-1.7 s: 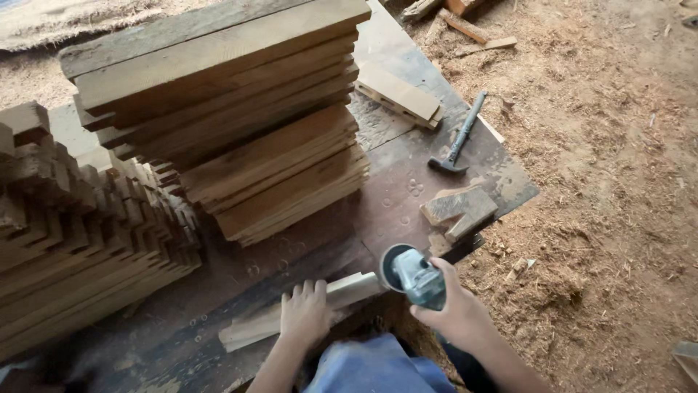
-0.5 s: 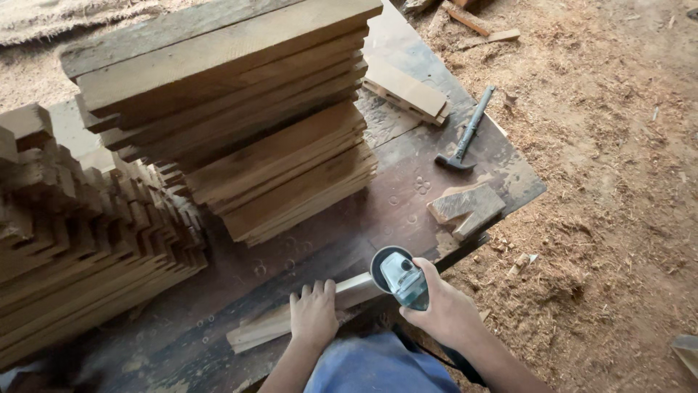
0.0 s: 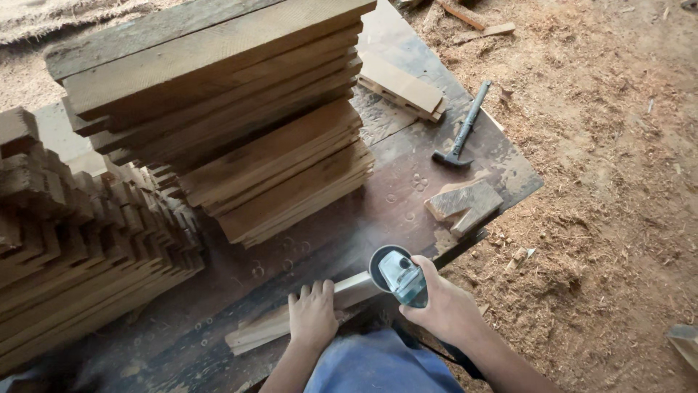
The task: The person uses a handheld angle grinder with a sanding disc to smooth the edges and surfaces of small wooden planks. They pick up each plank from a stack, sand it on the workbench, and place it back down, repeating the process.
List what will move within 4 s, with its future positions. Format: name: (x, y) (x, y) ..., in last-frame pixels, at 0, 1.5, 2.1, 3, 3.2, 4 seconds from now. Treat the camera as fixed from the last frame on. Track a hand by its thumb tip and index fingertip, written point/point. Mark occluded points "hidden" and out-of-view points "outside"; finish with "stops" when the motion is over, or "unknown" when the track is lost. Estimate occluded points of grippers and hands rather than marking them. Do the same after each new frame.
teal angle grinder: (402, 278) (417, 246) (473, 272) (461, 272) (425, 263) (325, 301)
small wooden plank: (303, 312) outside hidden hidden hidden hidden
small wooden plank with knots: (294, 191) (294, 191) (308, 211) (357, 287) (352, 287) (342, 281)
left hand: (338, 312)/(328, 291) outside (269, 230)/(236, 220) (291, 313)/(294, 308) (286, 318)/(293, 309) (252, 310)/(299, 293)
right hand: (403, 309)/(414, 256) (373, 289)/(389, 243) (462, 298)/(490, 262) (455, 303)/(476, 255) (426, 294)/(440, 244) (330, 332)/(334, 272)

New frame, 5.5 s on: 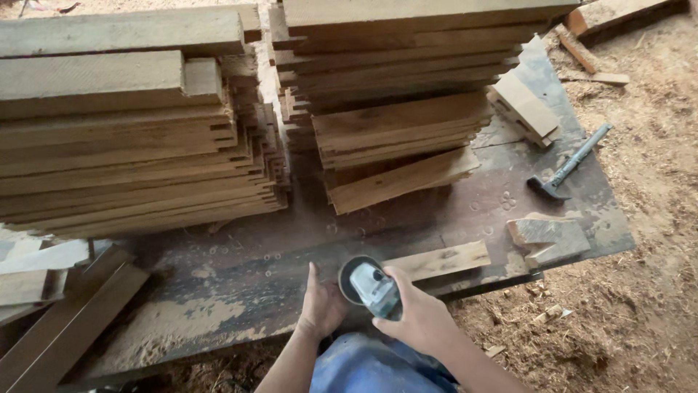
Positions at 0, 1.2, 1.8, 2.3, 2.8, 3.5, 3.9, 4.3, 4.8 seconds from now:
teal angle grinder: (375, 291) (424, 283) (433, 273) (397, 277) (429, 278) (426, 274) (371, 290) (428, 285) (495, 272)
small wooden plank with knots: (416, 267) (412, 274) (414, 271) (416, 269) (408, 275) (411, 269) (411, 267) (407, 276) (388, 278)
left hand: (310, 264)/(358, 269) (311, 264)/(355, 267) (312, 265)/(354, 267) (313, 262)/(355, 264) (317, 267)/(350, 270) (309, 261)/(354, 263) (304, 262)/(351, 265) (312, 262)/(354, 269) (345, 284)/(345, 270)
right hand: (377, 324)/(389, 266) (421, 313)/(443, 264) (426, 301)/(455, 261) (388, 307)/(409, 258) (422, 306)/(446, 262) (421, 302)/(448, 260) (372, 322)/(386, 269) (422, 314)/(445, 269) (482, 297)/(512, 263)

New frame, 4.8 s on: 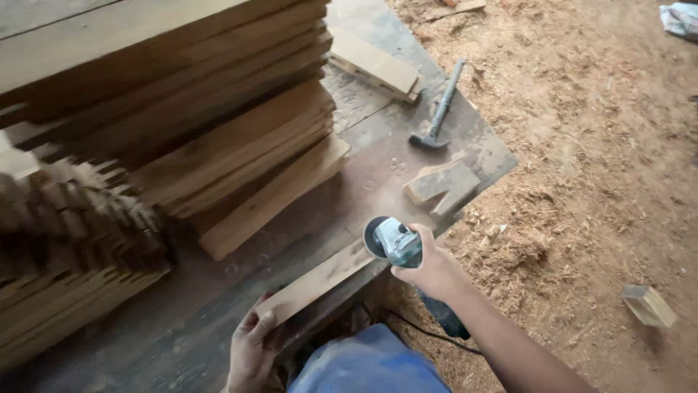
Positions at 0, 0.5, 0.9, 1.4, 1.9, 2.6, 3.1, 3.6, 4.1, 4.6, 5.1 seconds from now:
teal angle grinder: (399, 242) (394, 263) (401, 249) (331, 295) (395, 249) (349, 268) (338, 272) (455, 235) (457, 268) (446, 269) (413, 262)
small wooden plank with knots: (320, 281) (326, 276) (322, 279) (329, 269) (327, 273) (329, 268) (327, 268) (328, 267) (327, 287) (318, 279) (314, 275)
left hand: (268, 313)/(268, 296) (263, 310)/(267, 302) (263, 305)/(266, 299) (262, 305)/(268, 301) (269, 307)/(270, 299) (224, 306)/(267, 292) (236, 298)/(271, 287) (272, 316)/(259, 303) (266, 334)/(251, 324) (248, 322)/(247, 322) (261, 323)/(251, 315)
right hand: (394, 273)/(413, 226) (392, 293)/(410, 242) (395, 277)/(413, 231) (341, 328)/(344, 270) (396, 280)/(405, 231) (353, 300)/(364, 247) (342, 305)/(348, 252) (441, 262)/(473, 223) (443, 291)/(474, 251) (436, 295)/(463, 251) (406, 293)/(427, 239)

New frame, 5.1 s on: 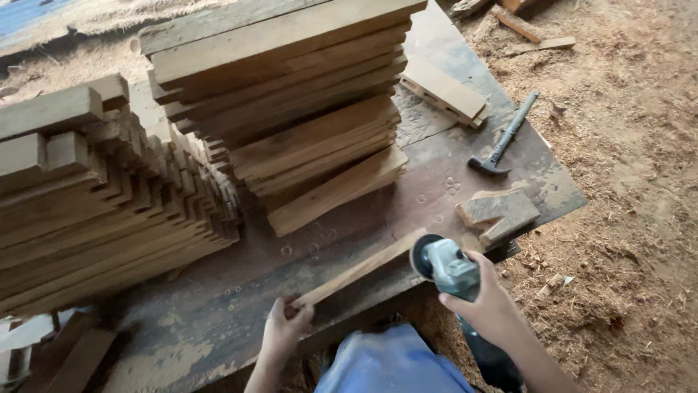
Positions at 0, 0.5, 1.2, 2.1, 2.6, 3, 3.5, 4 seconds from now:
teal angle grinder: (453, 270) (413, 247) (325, 288) (415, 247) (433, 246) (442, 237) (324, 287) (389, 262)
small wooden plank with knots: (358, 271) (369, 264) stops
left hand: (305, 303)/(298, 295) (317, 300)/(311, 285) (313, 298)/(312, 272) (311, 297)/(313, 271) (315, 299)/(313, 273) (319, 297)/(315, 270) (313, 296)/(309, 270) (311, 296)/(314, 271)
right hand: (441, 297)/(470, 250) (407, 276)/(424, 225) (329, 321)/(336, 261) (408, 274)/(431, 229) (424, 274)/(451, 232) (426, 263)/(455, 223) (329, 317)/(338, 262) (386, 291)/(405, 241)

